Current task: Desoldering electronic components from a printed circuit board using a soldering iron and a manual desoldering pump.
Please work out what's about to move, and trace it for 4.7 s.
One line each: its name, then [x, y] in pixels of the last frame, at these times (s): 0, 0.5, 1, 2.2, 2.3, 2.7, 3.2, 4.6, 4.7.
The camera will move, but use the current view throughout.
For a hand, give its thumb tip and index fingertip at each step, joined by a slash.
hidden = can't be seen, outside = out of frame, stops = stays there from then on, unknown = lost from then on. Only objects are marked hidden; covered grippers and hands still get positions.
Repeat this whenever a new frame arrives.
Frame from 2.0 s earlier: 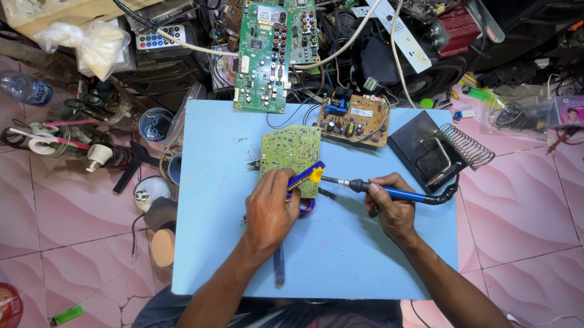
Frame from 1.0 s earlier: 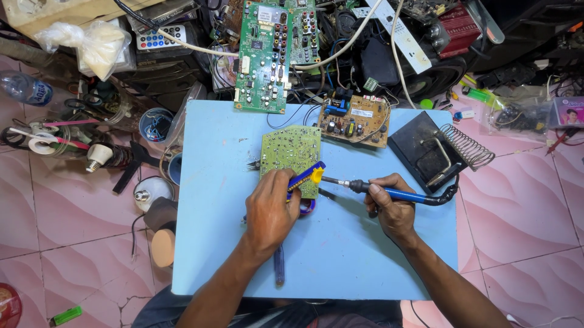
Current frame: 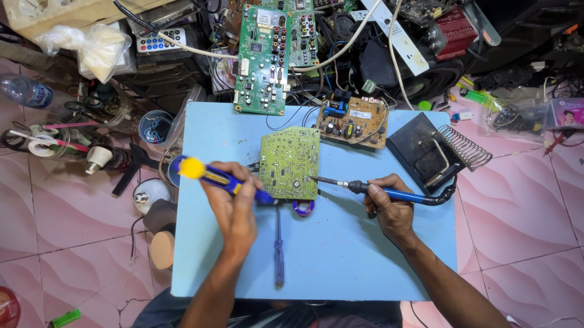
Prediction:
blue and yellow desoldering pump: [228, 183] [225, 175] [169, 176] [246, 199] [253, 200] [268, 200] [269, 200] [274, 203] [274, 202]
left hand: [253, 180]/[232, 168] [233, 172]/[213, 147] [107, 198]/[184, 181] [264, 194]/[255, 184] [272, 196]/[261, 186] [292, 197]/[279, 188] [290, 196]/[280, 188] [296, 199]/[285, 192] [297, 199]/[285, 192]

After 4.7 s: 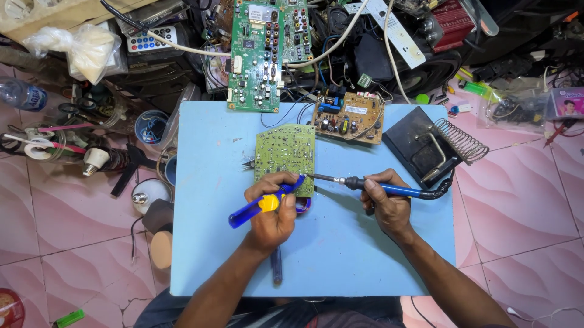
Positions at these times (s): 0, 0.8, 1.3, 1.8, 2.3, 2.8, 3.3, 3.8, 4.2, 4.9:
blue and yellow desoldering pump: [268, 201] [274, 208] [271, 203] [252, 195] [237, 181] [230, 170] [234, 174] [230, 170] [233, 169] [223, 182]
left hand: [291, 197]/[280, 191] [298, 200]/[283, 198] [294, 200]/[280, 196] [270, 193]/[259, 185] [238, 179]/[236, 168] [226, 162]/[226, 145] [205, 160]/[244, 163] [228, 159]/[233, 154] [233, 159]/[233, 148] [171, 171]/[228, 194]

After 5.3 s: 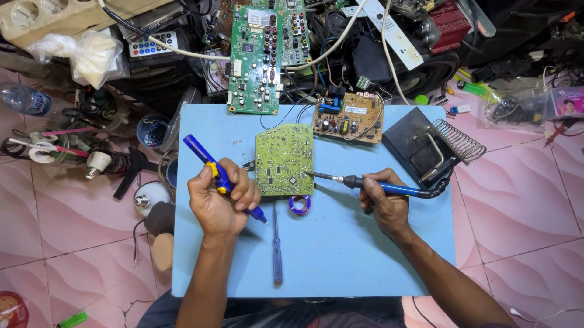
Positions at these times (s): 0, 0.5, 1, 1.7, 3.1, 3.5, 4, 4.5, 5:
blue and yellow desoldering pump: [224, 179] [229, 167] [247, 172] [256, 176] [224, 172] [229, 178] [240, 186] [233, 169] [285, 175]
left hand: [206, 166]/[232, 181] [222, 165]/[231, 159] [256, 173]/[255, 163] [270, 173]/[265, 166] [220, 170]/[223, 160] [194, 169]/[237, 176] [216, 172]/[250, 199] [243, 166]/[252, 162] [293, 183]/[279, 172]

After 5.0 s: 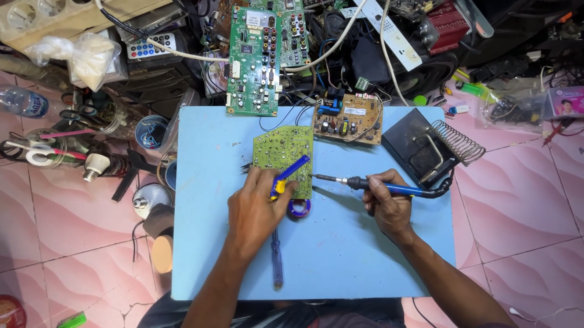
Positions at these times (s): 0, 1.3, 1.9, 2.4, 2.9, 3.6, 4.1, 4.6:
blue soldering iron: [380, 187] [384, 188] [384, 189] [382, 195] [382, 199] [374, 200] stops
blue and yellow desoldering pump: [285, 177] [253, 166] stops
left hand: [293, 185]/[279, 174] [267, 171]/[255, 162] stops
right hand: [373, 178]/[369, 179] [376, 179]/[372, 179] [378, 182]/[372, 179] [370, 193]/[370, 186] [368, 196]/[369, 191] [363, 200]/[364, 194] stops

